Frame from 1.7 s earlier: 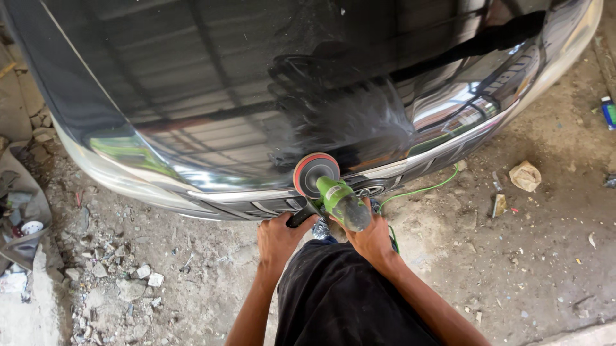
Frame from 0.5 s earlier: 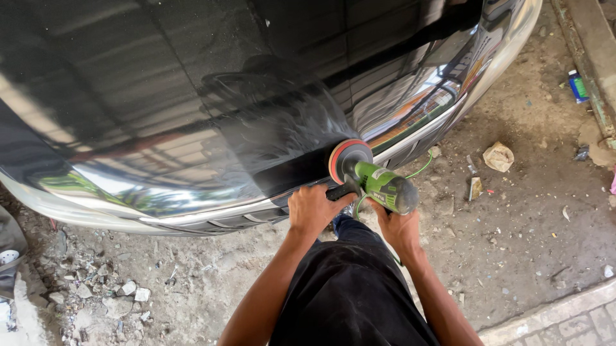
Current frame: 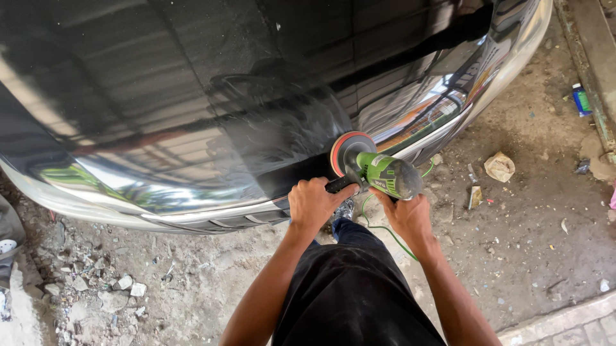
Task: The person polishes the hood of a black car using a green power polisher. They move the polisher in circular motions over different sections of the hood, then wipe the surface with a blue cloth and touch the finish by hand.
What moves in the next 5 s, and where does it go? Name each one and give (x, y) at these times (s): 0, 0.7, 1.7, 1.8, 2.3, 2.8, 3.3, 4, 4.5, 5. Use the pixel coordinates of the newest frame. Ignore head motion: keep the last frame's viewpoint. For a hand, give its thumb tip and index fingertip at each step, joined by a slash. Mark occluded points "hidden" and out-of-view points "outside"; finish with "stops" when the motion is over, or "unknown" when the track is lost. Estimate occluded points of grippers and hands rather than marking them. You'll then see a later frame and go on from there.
green power polisher: (373, 169) (358, 190) (308, 207) (303, 208) (281, 217) (262, 219) (297, 205) (336, 197) (362, 190) (388, 172)
left hand: (358, 189)/(325, 198) (342, 212)/(312, 217) (289, 232)/(266, 242) (284, 234)/(263, 243) (264, 243)/(245, 255) (247, 250)/(230, 266) (281, 232)/(259, 244) (318, 220)/(293, 226) (344, 212)/(314, 218) (369, 193)/(334, 197)
right hand: (375, 191)/(384, 184) (355, 212)/(362, 203) (310, 230)/(334, 225) (313, 234)/(331, 225) (297, 241)/(311, 229) (282, 244)/(295, 229) (300, 231)/(328, 215) (334, 221)/(350, 214) (360, 212)/(373, 205) (383, 193)/(389, 183)

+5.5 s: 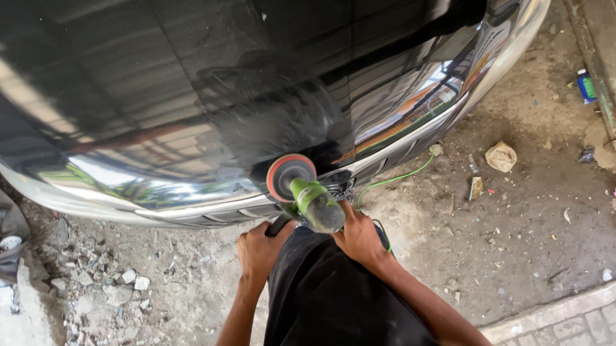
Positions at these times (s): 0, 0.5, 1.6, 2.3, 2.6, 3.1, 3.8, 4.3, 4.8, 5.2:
green power polisher: (306, 194) (356, 167) (318, 189) (303, 195) (348, 177) (312, 189) (298, 206) (281, 216) (323, 202) (339, 188)
left hand: (294, 222)/(276, 238) (339, 191)/(311, 197) (298, 212)/(274, 215) (284, 223)/(262, 235) (328, 200)/(299, 206) (293, 215)/(270, 218) (280, 232)/(260, 244) (264, 246)/(245, 261) (305, 225)/(280, 231) (319, 212)/(292, 218)
right hand: (331, 224)/(341, 202) (363, 193)/(368, 190) (326, 216)/(331, 216) (319, 222)/(329, 218) (354, 202)/(358, 202) (320, 215)/(328, 218) (314, 234)/(323, 226) (301, 240)/(316, 219) (327, 226)/(332, 222) (343, 213)/(348, 213)

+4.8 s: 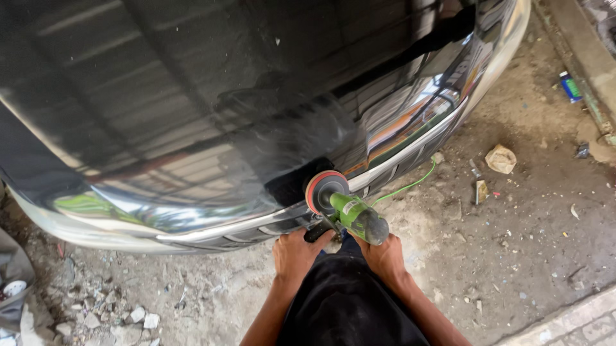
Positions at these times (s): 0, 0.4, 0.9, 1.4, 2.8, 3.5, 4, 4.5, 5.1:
green power polisher: (347, 209) (362, 194) (360, 189) (358, 160) (321, 116) (303, 98) (296, 88) (285, 75) (354, 147)
left hand: (333, 233)/(308, 241) (346, 218)/(319, 227) (346, 213)/(322, 225) (347, 186)/(327, 200) (313, 145)/(298, 175) (297, 128)/(278, 163) (291, 119)/(272, 155) (282, 108)/(269, 145) (343, 176)/(325, 193)
right hand: (353, 232)/(358, 228) (367, 217)/(371, 218) (371, 212)/(383, 211) (368, 181)/(384, 174) (336, 138)/(354, 128) (316, 118)/(335, 110) (310, 109)/(331, 100) (299, 97)/(319, 84) (370, 169)/(386, 161)

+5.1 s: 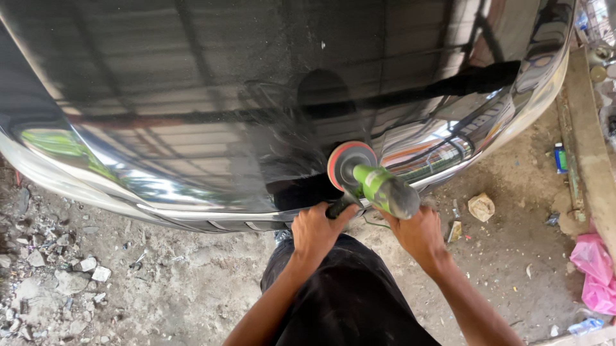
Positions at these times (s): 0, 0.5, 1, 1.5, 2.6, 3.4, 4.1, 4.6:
green power polisher: (372, 181) (384, 162) (364, 108) (391, 130) (344, 210) (395, 200) (301, 220) (299, 229)
left hand: (357, 209)/(331, 219) (372, 189)/(342, 207) (357, 140)/(332, 164) (378, 160)/(348, 183) (326, 237)/(301, 239) (372, 218)/(352, 210) (274, 240)/(253, 246) (276, 255)/(254, 262)
right hand: (382, 208)/(398, 202) (395, 185)/(410, 174) (376, 135)/(403, 129) (398, 157)/(420, 152) (355, 243)/(369, 224) (396, 228)/(400, 221) (314, 251)/(321, 238) (316, 262)/(324, 243)

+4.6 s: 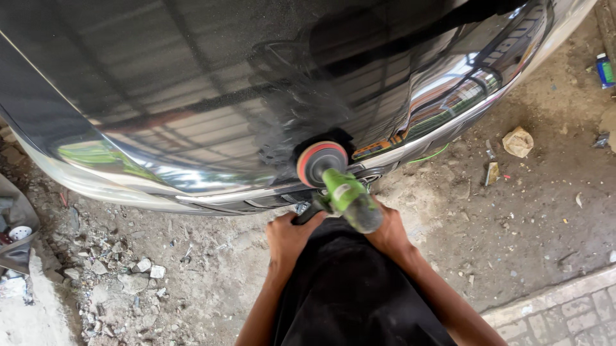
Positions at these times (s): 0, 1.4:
green power polisher: (340, 187) (298, 151)
left hand: (323, 216)/(301, 227) (284, 182)/(278, 208)
right hand: (362, 218)/(366, 198) (321, 175)/(330, 143)

